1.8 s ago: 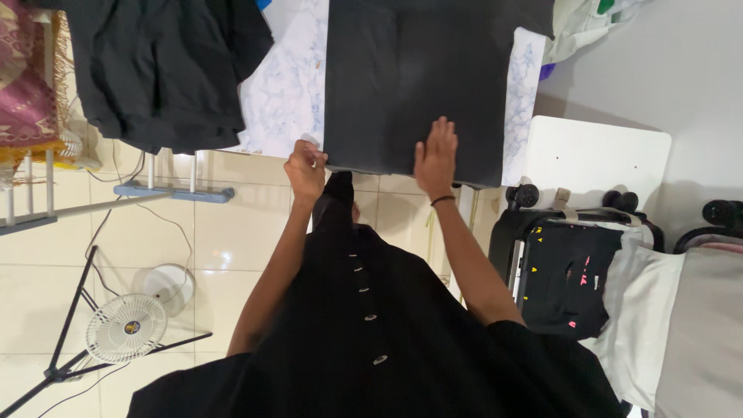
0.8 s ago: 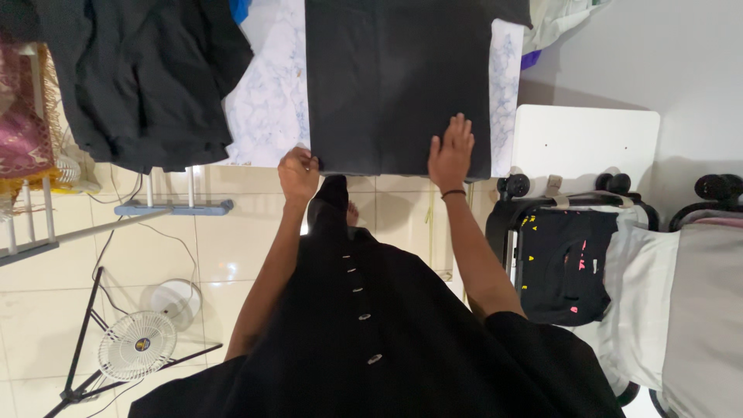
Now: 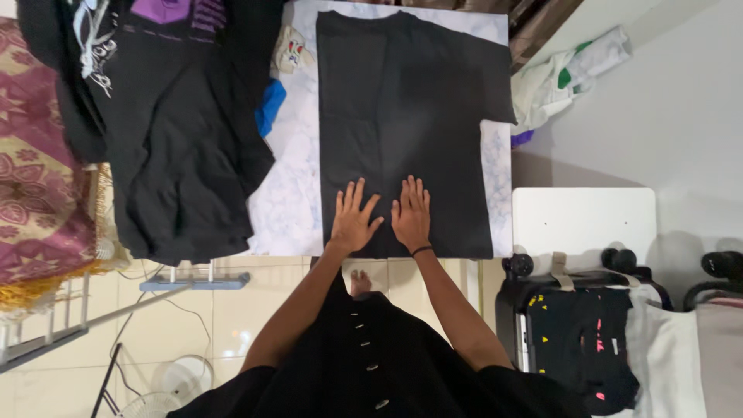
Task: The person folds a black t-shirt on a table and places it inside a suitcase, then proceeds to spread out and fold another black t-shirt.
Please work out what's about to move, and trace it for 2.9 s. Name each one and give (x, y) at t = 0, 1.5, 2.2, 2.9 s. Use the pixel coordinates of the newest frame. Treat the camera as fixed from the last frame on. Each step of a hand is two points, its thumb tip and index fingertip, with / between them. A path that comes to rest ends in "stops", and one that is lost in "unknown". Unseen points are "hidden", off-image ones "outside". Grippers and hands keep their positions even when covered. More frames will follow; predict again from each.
left hand: (381, 220)/(376, 195) (375, 161)/(368, 144) (374, 160)/(368, 143) (370, 140)/(364, 133)
right hand: (395, 201)/(405, 182) (442, 162)/(460, 148) (515, 125)/(519, 132) (466, 86)/(474, 87)

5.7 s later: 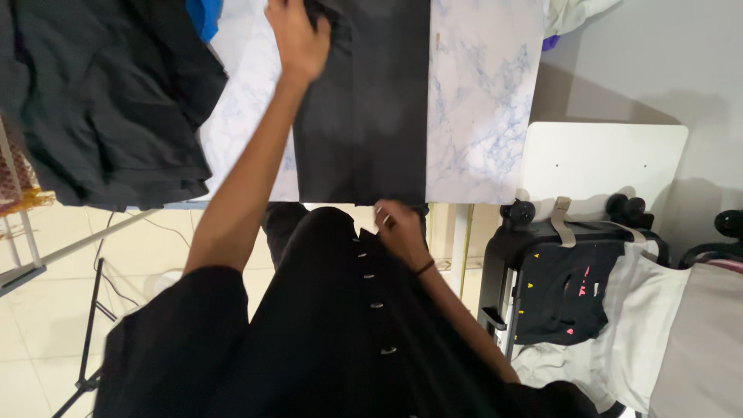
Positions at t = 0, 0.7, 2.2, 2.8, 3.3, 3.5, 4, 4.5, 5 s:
plain black t-shirt: (366, 56) (350, 45) (351, 54) (352, 45) (345, 43) (342, 43) (341, 57) stops
left hand: (319, 11)/outside (356, 187)/(344, 173) (348, 188)/(335, 184) (345, 199)/(344, 199) (346, 172)/(341, 176) (343, 167)/(339, 168) (340, 169)/(333, 167) (348, 161)/(348, 151) (351, 106)/(332, 74)
right hand: (373, 219)/(374, 219) (382, 121)/(384, 94) (371, 121)/(366, 94) (364, 86)/(361, 57) (352, 177)/(346, 151) (354, 168)/(346, 142) (379, 83)/(386, 56) (379, 159)/(382, 135) (375, 162)/(378, 139)

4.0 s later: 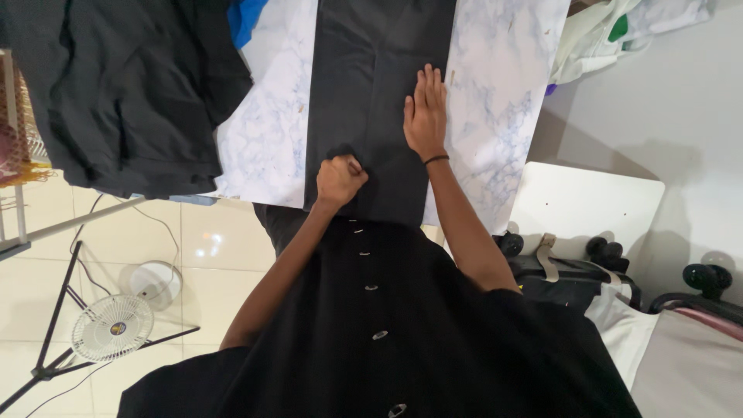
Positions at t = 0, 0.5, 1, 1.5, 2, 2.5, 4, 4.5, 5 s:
plain black t-shirt: (380, 67) (375, 67) (378, 69) (375, 67) (377, 64) (381, 70) (385, 51) (383, 68) (386, 49)
left hand: (363, 174)/(357, 171) (373, 166)/(374, 157) (383, 115)/(368, 82) (376, 98)/(359, 66) (380, 96)/(366, 66) (368, 143)/(361, 118) outside outside outside
right hand: (411, 96)/(421, 71) (402, 168)/(408, 145) (398, 171)/(403, 148) (397, 170)/(402, 146) (397, 168)/(400, 144) (401, 98)/(412, 70) (409, 88)/(416, 63) (409, 94)/(417, 70) (411, 93)/(418, 69)

